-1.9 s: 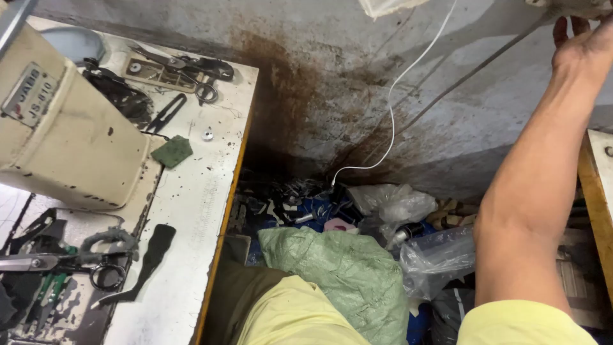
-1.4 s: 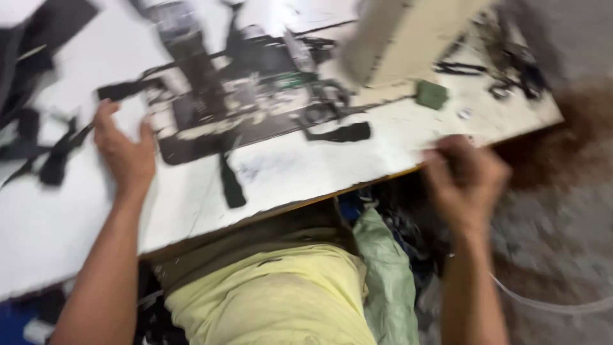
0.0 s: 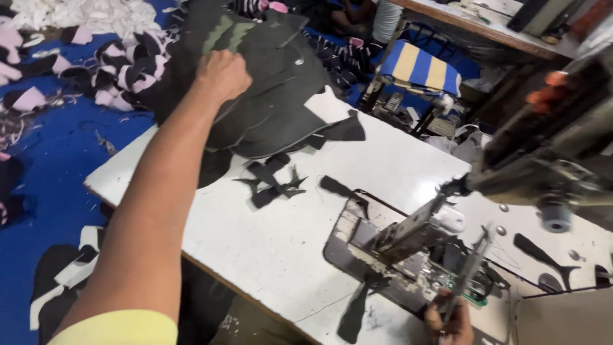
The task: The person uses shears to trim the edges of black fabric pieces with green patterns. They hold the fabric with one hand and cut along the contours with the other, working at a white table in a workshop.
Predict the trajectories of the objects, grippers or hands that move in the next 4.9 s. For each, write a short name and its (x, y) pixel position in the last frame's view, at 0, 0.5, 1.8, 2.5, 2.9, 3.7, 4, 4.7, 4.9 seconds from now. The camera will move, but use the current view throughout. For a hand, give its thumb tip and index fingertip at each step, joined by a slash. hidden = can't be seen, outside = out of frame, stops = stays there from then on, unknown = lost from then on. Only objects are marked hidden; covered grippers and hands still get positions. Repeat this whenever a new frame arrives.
large metal shears with black handles: (464, 280) (457, 292) (407, 290) (351, 210) (359, 234) (343, 237) (349, 192) stops
black fabric shoe upper with green pattern: (238, 48) hidden (352, 133) (343, 124) (340, 122) (345, 126) (347, 130) (353, 149) (350, 149)
right hand: (433, 309)/(442, 293) (421, 305)/(442, 297) (385, 317)/(402, 300) (347, 230)/(352, 229) (348, 220)/(356, 221) (343, 223)/(346, 222) (344, 219)/(347, 226) stops

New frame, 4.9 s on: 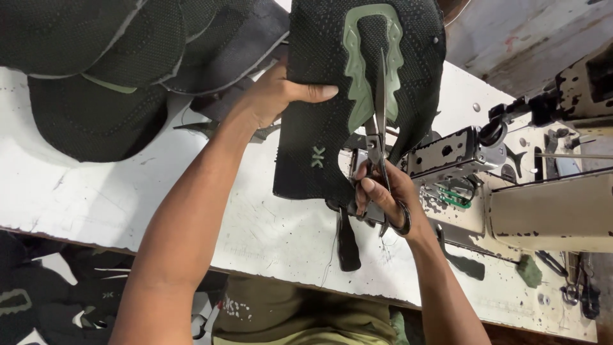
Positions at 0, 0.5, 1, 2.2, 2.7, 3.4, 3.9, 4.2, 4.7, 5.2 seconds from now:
large metal shears with black handles: (375, 146) (375, 149) (374, 144) (362, 139) (360, 143) (359, 133) (357, 134) (360, 126) (358, 136) (360, 121)
black fabric shoe upper with green pattern: (362, 72) (368, 78) (365, 83) (348, 77) (352, 86) (351, 91) (351, 95) (352, 94) (352, 98) (351, 99)
left hand: (332, 100)/(341, 70) (327, 103)/(336, 64) (321, 107)/(325, 50) (327, 88)/(328, 55) (325, 94)/(329, 61) (324, 103)/(324, 44) (328, 87)/(329, 62) (331, 87)/(328, 76) (330, 87)/(332, 75) (331, 90)/(335, 66)
right hand: (366, 182)/(359, 178) (363, 183)/(360, 179) (366, 180)/(363, 176) (344, 171)/(337, 160) (345, 177)/(342, 172) (345, 170)/(344, 163) (336, 169)/(335, 161) (338, 166)/(332, 154) (345, 173)/(341, 172) (339, 159)/(335, 144)

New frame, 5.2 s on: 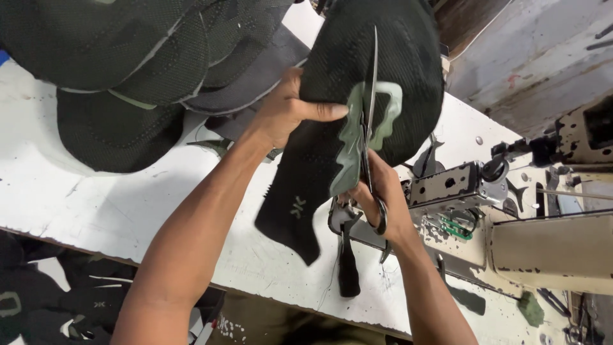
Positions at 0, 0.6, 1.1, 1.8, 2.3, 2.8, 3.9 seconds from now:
large metal shears with black handles: (367, 144) (351, 110) (361, 97) (383, 88) (376, 82) (345, 121) (343, 109)
black fabric shoe upper with green pattern: (360, 123) (341, 114) (352, 114) (387, 118) (395, 104) (363, 136) (350, 129)
left hand: (342, 113)/(347, 93) (327, 93)/(324, 81) (330, 95)/(330, 58) (324, 94)/(321, 49) (328, 100)/(325, 58) (307, 117)/(312, 89) (312, 106)/(322, 74)
right hand: (345, 177)/(342, 163) (340, 166)/(333, 137) (334, 169)/(336, 145) (335, 166)/(333, 173) (339, 156)/(335, 158) (339, 197)/(338, 199) (323, 183)/(325, 177)

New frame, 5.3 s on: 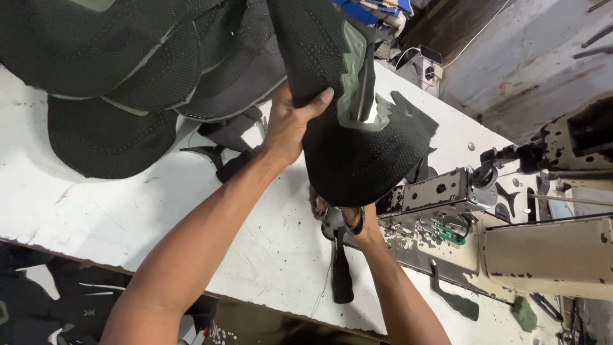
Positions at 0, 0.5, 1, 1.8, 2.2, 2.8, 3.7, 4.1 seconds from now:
large metal shears with black handles: (364, 101) (360, 114) (362, 124) (371, 117) (368, 128) (374, 136) (372, 134) (367, 139)
black fabric shoe upper with green pattern: (347, 96) (341, 107) (346, 118) (354, 116) (352, 120) (354, 132) stops
left hand: (331, 97)/(331, 82) (333, 106)/(329, 92) (336, 113)/(333, 97) (345, 118)/(341, 111) (340, 119)/(340, 109) (343, 124)/(345, 103) (341, 118)/(341, 102) (338, 117)/(342, 101)
right hand: (327, 184)/(322, 190) (342, 205)/(341, 205) (349, 207)/(347, 191) (345, 200)/(348, 181) (348, 203)/(351, 185) (355, 196)/(355, 185) (362, 217)/(359, 213) (371, 199)/(364, 200)

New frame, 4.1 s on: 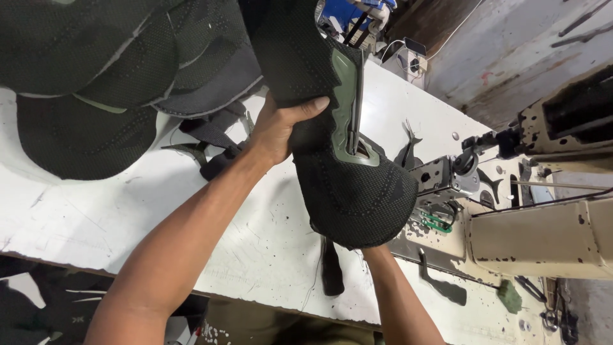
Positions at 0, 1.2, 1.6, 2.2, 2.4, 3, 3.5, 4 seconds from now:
large metal shears with black handles: (356, 129) (387, 180) (384, 174) (378, 175) (370, 166) (377, 170) (378, 210) (382, 223)
black fabric shoe upper with green pattern: (337, 120) (327, 147) (328, 150) (329, 153) (324, 152) (321, 152) (322, 139) (382, 61)
jagged black fabric offcut: hidden (359, 193) (353, 197) (356, 197) (354, 208) (357, 188) (345, 226) (347, 238)
left hand: (324, 106)/(328, 90) (326, 116)/(338, 92) (330, 126)/(338, 100) (334, 127)/(340, 102) (331, 127)/(337, 114) (321, 129)/(327, 104) (321, 110)/(323, 81) (385, 24)/outside
right hand: (362, 188)/(356, 189) (386, 216)/(370, 212) (379, 200)/(369, 201) (363, 200)/(364, 207) (362, 192)/(360, 206) (379, 194)/(366, 205) (370, 236)/(359, 225) (357, 246)/(355, 241)

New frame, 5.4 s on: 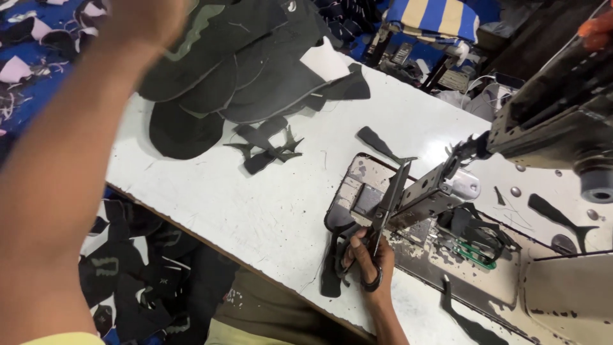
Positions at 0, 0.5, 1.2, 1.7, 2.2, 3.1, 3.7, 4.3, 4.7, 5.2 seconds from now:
large metal shears with black handles: (379, 222) (374, 223) (373, 236) (372, 215) (380, 218) (371, 205) (330, 238) (495, 293) (490, 301) (369, 198)
black fabric shoe upper with green pattern: hidden (342, 154) (334, 145) (334, 145) (334, 145) (351, 110) (354, 104) (358, 96) (351, 94) (349, 78)
black fabric shoe upper with green pattern: hidden (191, 35) (179, 21) (165, 35) (173, 42) stops
black paddle-shaped fabric scrap: (330, 275) (330, 275) (330, 275) (330, 275) (330, 275) (330, 275) (324, 263) (452, 269) (443, 262) (443, 262)
jagged black fabric offcut: (340, 236) (339, 251) hidden hidden (345, 251) (336, 207) hidden hidden hidden hidden
right hand: (355, 239)/(355, 237) (351, 244)/(352, 241) (345, 255)/(349, 255) (346, 237)/(347, 236) (355, 237)/(357, 237) (343, 228)/(348, 229) (323, 260)/(345, 245) (458, 295)/(487, 298) (456, 299)/(479, 304) (356, 219)/(353, 218)

